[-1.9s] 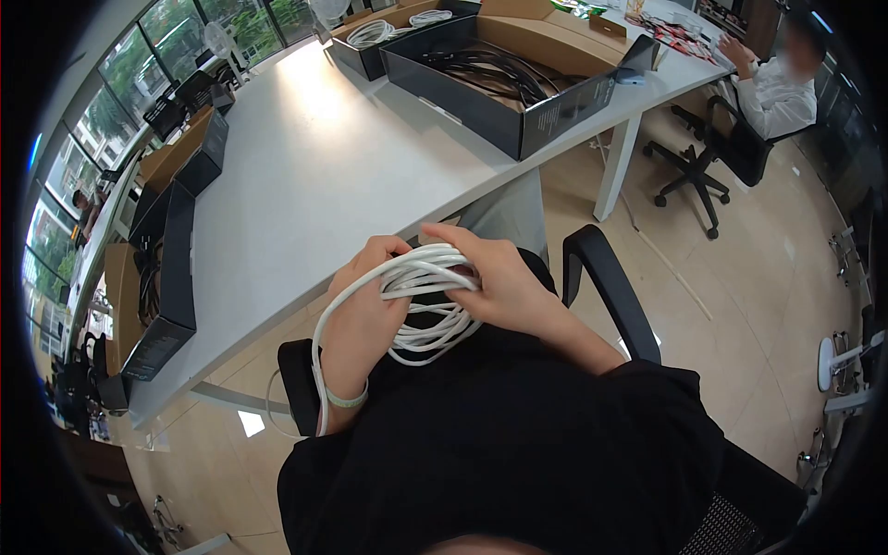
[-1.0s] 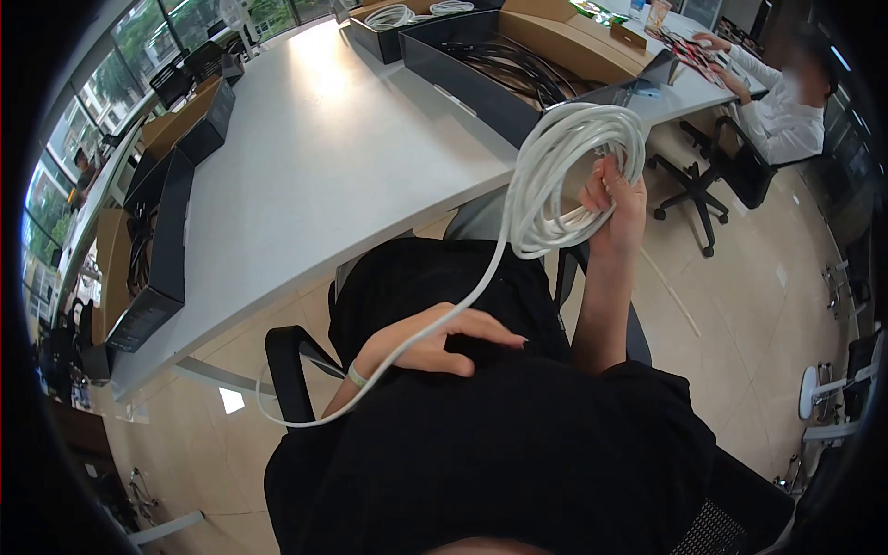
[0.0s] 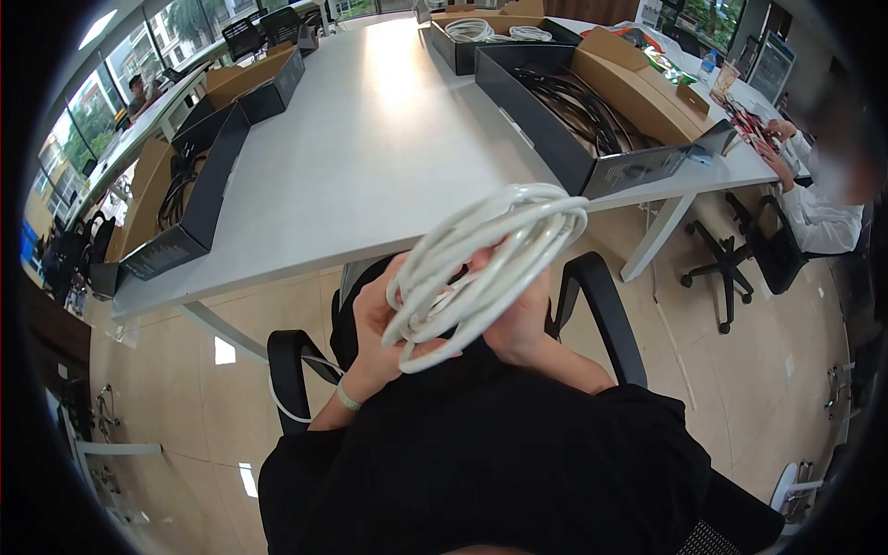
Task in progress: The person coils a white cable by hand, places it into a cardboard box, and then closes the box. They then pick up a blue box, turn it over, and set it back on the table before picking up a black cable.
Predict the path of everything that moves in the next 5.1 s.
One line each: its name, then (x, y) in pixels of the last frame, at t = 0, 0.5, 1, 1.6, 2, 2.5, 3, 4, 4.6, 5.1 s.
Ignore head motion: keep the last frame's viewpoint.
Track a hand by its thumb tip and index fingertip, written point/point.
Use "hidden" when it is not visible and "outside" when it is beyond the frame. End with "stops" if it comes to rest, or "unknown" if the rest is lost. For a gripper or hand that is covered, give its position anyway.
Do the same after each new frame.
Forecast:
coiled white network cable: (483, 271) (562, 303) (365, 144) (408, 202) (433, 228) (478, 330) (502, 344) (478, 327) (525, 378) (507, 334)
left hand: (462, 352)/(441, 277) (529, 384)/(538, 343) (370, 347)/(377, 279) (226, 311)/(295, 288) (305, 176)/(316, 217) (479, 288)/(477, 293) (495, 327)/(518, 305) (469, 297)/(472, 268) (505, 351)/(516, 329) (503, 274)/(498, 234)
right hand: (507, 245)/(499, 234) (491, 236)/(473, 263) (392, 356)/(392, 301) (556, 296)/(547, 267) (607, 270)/(619, 263) (487, 442)/(521, 363) (597, 355)/(512, 200) (646, 240)/(539, 183) (644, 259)/(540, 200) (525, 313)/(489, 266)

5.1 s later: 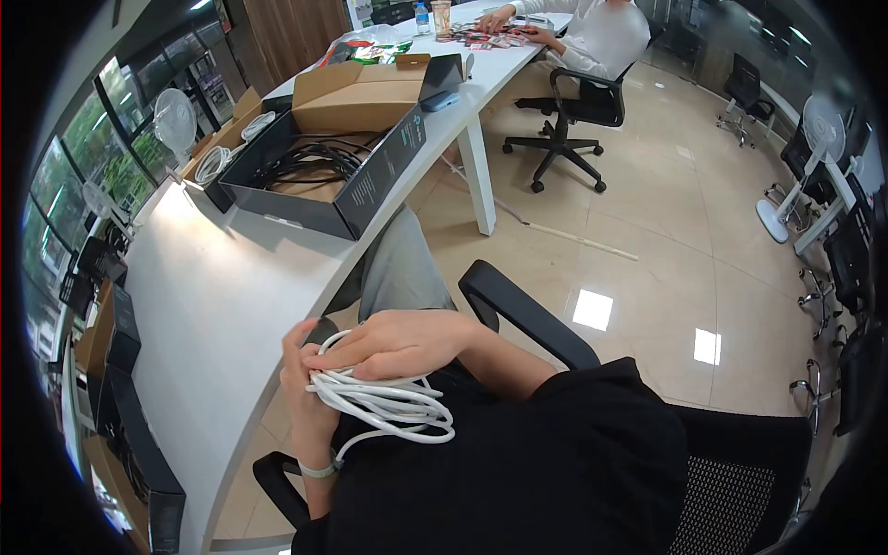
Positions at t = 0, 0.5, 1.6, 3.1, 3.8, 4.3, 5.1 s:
coiled white network cable: (377, 395) (382, 413) (358, 343) (336, 334) (260, 333) (362, 341) (357, 317)
left hand: (338, 355)/(310, 331) (356, 369)/(338, 351) (346, 356)/(347, 330) (356, 383)/(356, 376) (264, 386)/(270, 367) (375, 422)/(377, 377) (342, 371)/(270, 320)
right hand: (363, 377)/(317, 364) (418, 469)/(327, 376) (377, 312)/(361, 235) (428, 218)/(401, 216) (513, 212)/(482, 199) (373, 328)/(327, 313) (383, 294)/(391, 309)

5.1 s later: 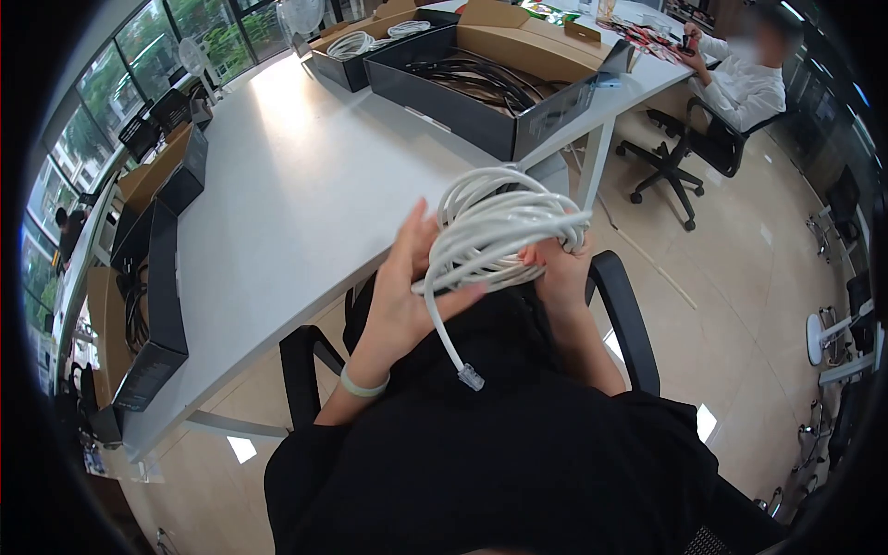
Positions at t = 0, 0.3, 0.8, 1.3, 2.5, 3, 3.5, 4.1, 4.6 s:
coiled white network cable: (502, 233) (489, 270) (478, 307) (517, 282) (471, 288) (497, 256) (500, 272) (477, 281) (464, 283)
left hand: (477, 279)/(414, 199) (473, 308)/(400, 203) (418, 336)/(351, 324) (504, 349)/(503, 320) (394, 326)/(464, 312) (423, 269)/(417, 241) (454, 276)/(460, 264) (431, 251)/(438, 224) (411, 249)/(436, 234)
right hand: (540, 221)/(540, 239) (525, 254)/(535, 254) (511, 322)/(535, 298) (520, 248)/(529, 252) (490, 250)/(480, 225) (516, 234)/(513, 204) (533, 243)/(525, 218) (504, 242)/(497, 225) (489, 253)/(486, 235)

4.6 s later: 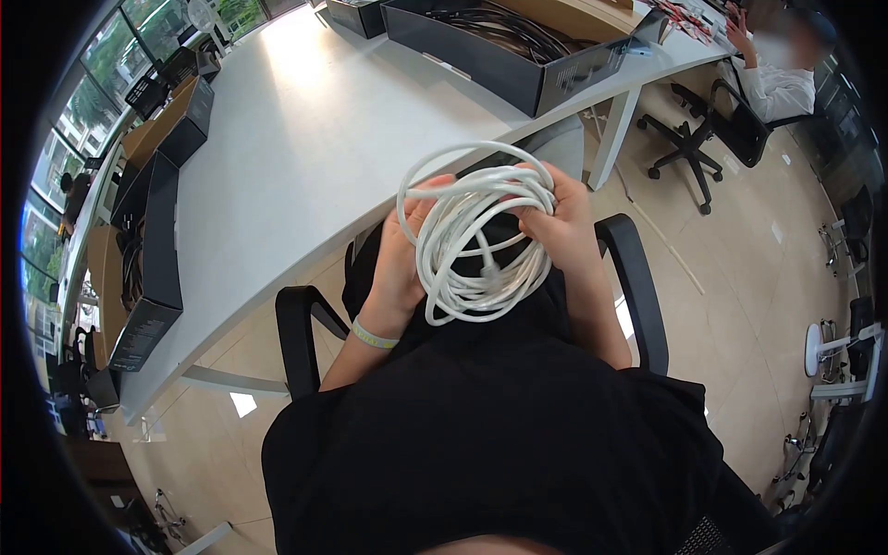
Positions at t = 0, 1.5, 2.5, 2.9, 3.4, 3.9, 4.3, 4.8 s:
coiled white network cable: (479, 233) (502, 206) (555, 175) (542, 177) (531, 219) (607, 174) (533, 170) (466, 228)
left hand: (424, 192)/(452, 179) (487, 307)/(492, 235) (508, 245)/(505, 203) (495, 231)/(483, 176) (484, 237)/(476, 250) (483, 278)/(495, 284) (421, 193)/(467, 188) (367, 204)/(395, 219)
right hand: (508, 203)/(506, 183) (535, 191)/(541, 156) (604, 179)/(614, 153) (585, 181)/(600, 137) (576, 215)/(609, 189) (643, 178)/(640, 160) (594, 169)/(583, 175) (539, 206)/(516, 185)

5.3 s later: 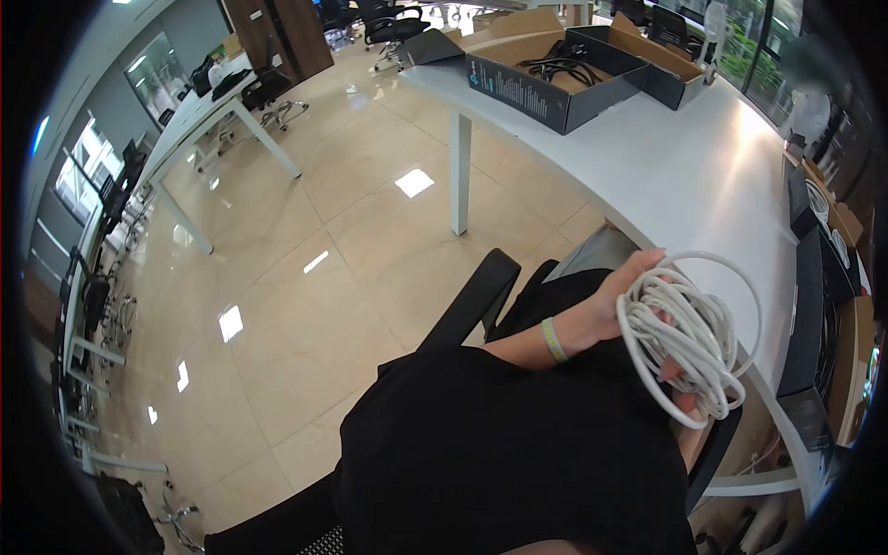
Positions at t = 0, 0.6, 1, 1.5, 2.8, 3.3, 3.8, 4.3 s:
coiled white network cable: (684, 340) (648, 358) (640, 365) (662, 325) (697, 338) (698, 344) (699, 359) (688, 375)
left hand: (652, 245)/(655, 290) (635, 252)/(641, 295) (632, 240)/(628, 296) (653, 218)/(654, 266) (682, 284)/(695, 321) (672, 332)/(688, 337) (682, 346)/(692, 356) (705, 366)/(726, 352)
right hand: (667, 410)/(679, 360) (681, 448)/(677, 326) (705, 485)/(673, 341) (664, 363)/(698, 325) (718, 353)/(715, 351) (720, 354)/(715, 358) (728, 353)/(763, 330) (698, 380)/(701, 368)

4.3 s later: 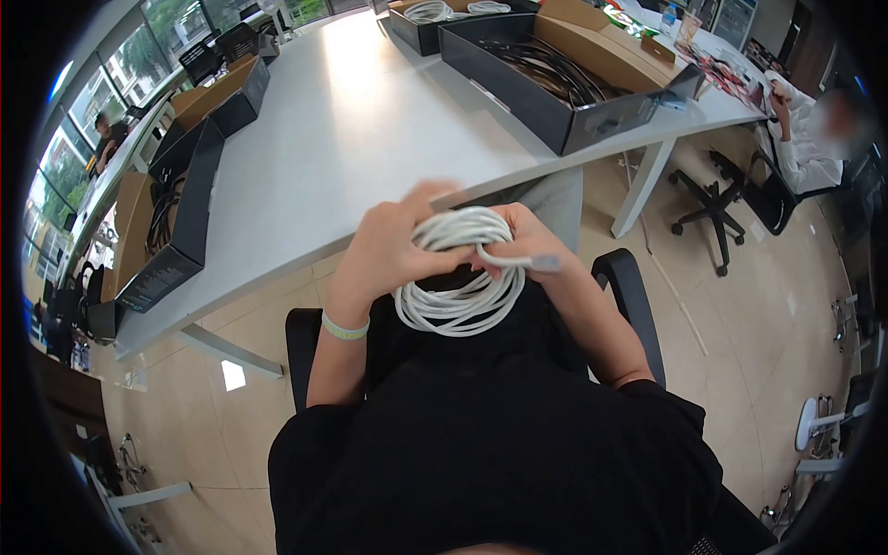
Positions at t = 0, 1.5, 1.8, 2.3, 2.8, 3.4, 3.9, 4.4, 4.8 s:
coiled white network cable: (461, 271) (442, 373) (445, 322) (360, 1) (318, 54) (423, 124) outside (463, 32) (463, 19)
left hand: (459, 250)/(459, 215) (374, 363)/(412, 367) (368, 296)/(410, 307) (269, 43)/(308, 23) (242, 31)/(278, 37) (383, 88)/(380, 113) outside (448, 24)/(431, 24) (453, 11)/(424, 14)
right hand: (474, 259)/(464, 248) (445, 353)/(439, 311) (438, 305)/(433, 293) outside (351, 19)/(363, 45) (447, 91)/(468, 90) outside (476, 34)/(480, 18) outside

